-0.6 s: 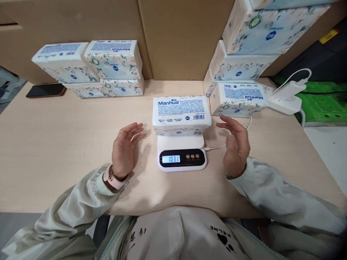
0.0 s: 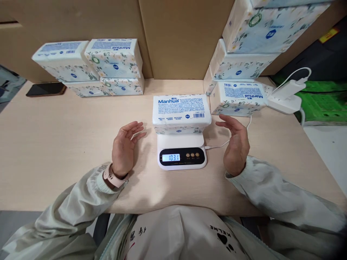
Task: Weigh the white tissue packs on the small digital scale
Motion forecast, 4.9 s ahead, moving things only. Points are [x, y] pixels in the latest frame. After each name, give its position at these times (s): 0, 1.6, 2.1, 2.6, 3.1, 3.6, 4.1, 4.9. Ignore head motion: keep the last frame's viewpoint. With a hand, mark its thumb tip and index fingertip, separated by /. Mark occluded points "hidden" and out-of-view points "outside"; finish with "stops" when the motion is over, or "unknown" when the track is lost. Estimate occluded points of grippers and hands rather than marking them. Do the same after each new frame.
white floral tissue pack: [181, 113] [27, 25] [23, 22] stops
white floral tissue pack: [237, 98] [237, 98] [237, 98] [245, 93] [183, 118] [78, 7] stops
right hand: [233, 136]/[226, 116] [28, 14]/[47, 14] [279, 64]/[259, 68] [271, 100]/[270, 83] [212, 140]/[212, 114] [242, 133]/[246, 115] [243, 132]/[240, 117] [244, 133]/[242, 117]

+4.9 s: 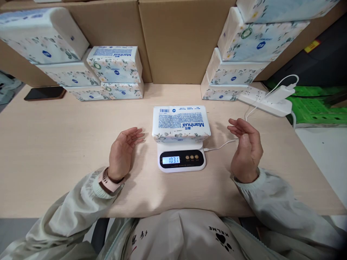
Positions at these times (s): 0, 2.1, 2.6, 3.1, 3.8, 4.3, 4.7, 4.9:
white floral tissue pack: [286, 10] [286, 10] [225, 72] [184, 113] [181, 120] stops
left hand: [124, 132]/[136, 130] [117, 31]/outside unknown
right hand: [241, 136]/[238, 121] [142, 7]/outside unknown

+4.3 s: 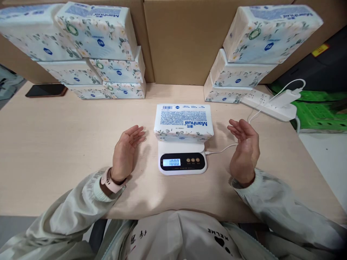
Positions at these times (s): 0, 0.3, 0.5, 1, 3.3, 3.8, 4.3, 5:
white floral tissue pack: [269, 35] [269, 35] [269, 35] [269, 35] [271, 27] [181, 125] stops
right hand: [244, 139]/[239, 121] [243, 139]/[239, 122] [244, 140]/[238, 124] [245, 141]/[235, 128] outside/[288, 5] [208, 149]/[206, 123] [258, 139]/[247, 127] [258, 140]/[243, 129]

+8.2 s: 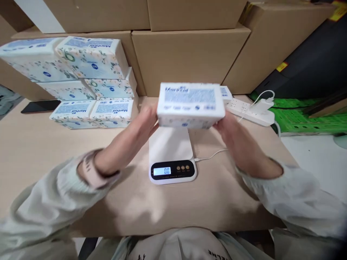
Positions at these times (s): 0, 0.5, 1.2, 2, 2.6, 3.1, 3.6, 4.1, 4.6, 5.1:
white floral tissue pack: [191, 105] [172, 136] [172, 136] [172, 136] [172, 136] [128, 105] [104, 101] stops
white floral tissue pack: [226, 94] [226, 94] [226, 94] [226, 94] [226, 94] [226, 94] [226, 94] [206, 98] [167, 129] [168, 129]
left hand: [161, 98]/[180, 104] [119, 149]/[130, 137] [117, 150]/[130, 145] [121, 150]/[133, 146] [125, 151]/[134, 143] [103, 126]/[111, 108] [98, 98]/[90, 75] [194, 80]/[205, 93] [144, 139]/[159, 130] [112, 149]/[120, 135]
right hand: [220, 109]/[206, 96] [218, 147]/[212, 131] [220, 152]/[209, 148] [219, 154]/[203, 151] [215, 148]/[202, 144] [147, 123]/[147, 96] [203, 78]/[203, 73] [224, 90]/[220, 89] [190, 139]/[186, 121] [243, 152]/[241, 132]

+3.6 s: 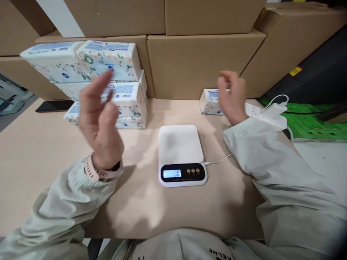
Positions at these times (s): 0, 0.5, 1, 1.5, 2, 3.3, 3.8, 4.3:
white floral tissue pack: [213, 101] [216, 101] [181, 131] [181, 132] [181, 132] [181, 132] [114, 77] [100, 80]
left hand: [122, 99]/[117, 77] [206, 83]/[216, 96] [163, 140]/[174, 132] [127, 149]/[133, 136] [118, 152]/[136, 136] [134, 143]/[150, 131] [81, 89]/[99, 90] [37, 71]/[65, 70]
right hand: [216, 82]/[216, 77] [235, 94]/[230, 93] [205, 143]/[199, 124] [260, 157]/[256, 137] [257, 157]/[257, 137] [228, 141]/[220, 127] [153, 84]/[165, 55] [120, 65]/[119, 56]

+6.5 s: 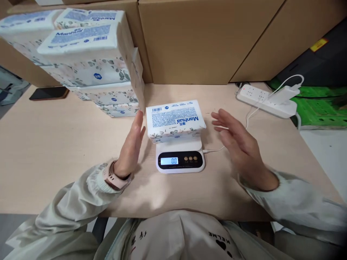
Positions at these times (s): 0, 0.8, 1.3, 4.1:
white floral tissue pack: [87, 54] [87, 54] [87, 54] [170, 99]
right hand: [217, 137]/[216, 114] [231, 140]/[228, 121] [232, 141]/[228, 122] [211, 108]/[181, 98]

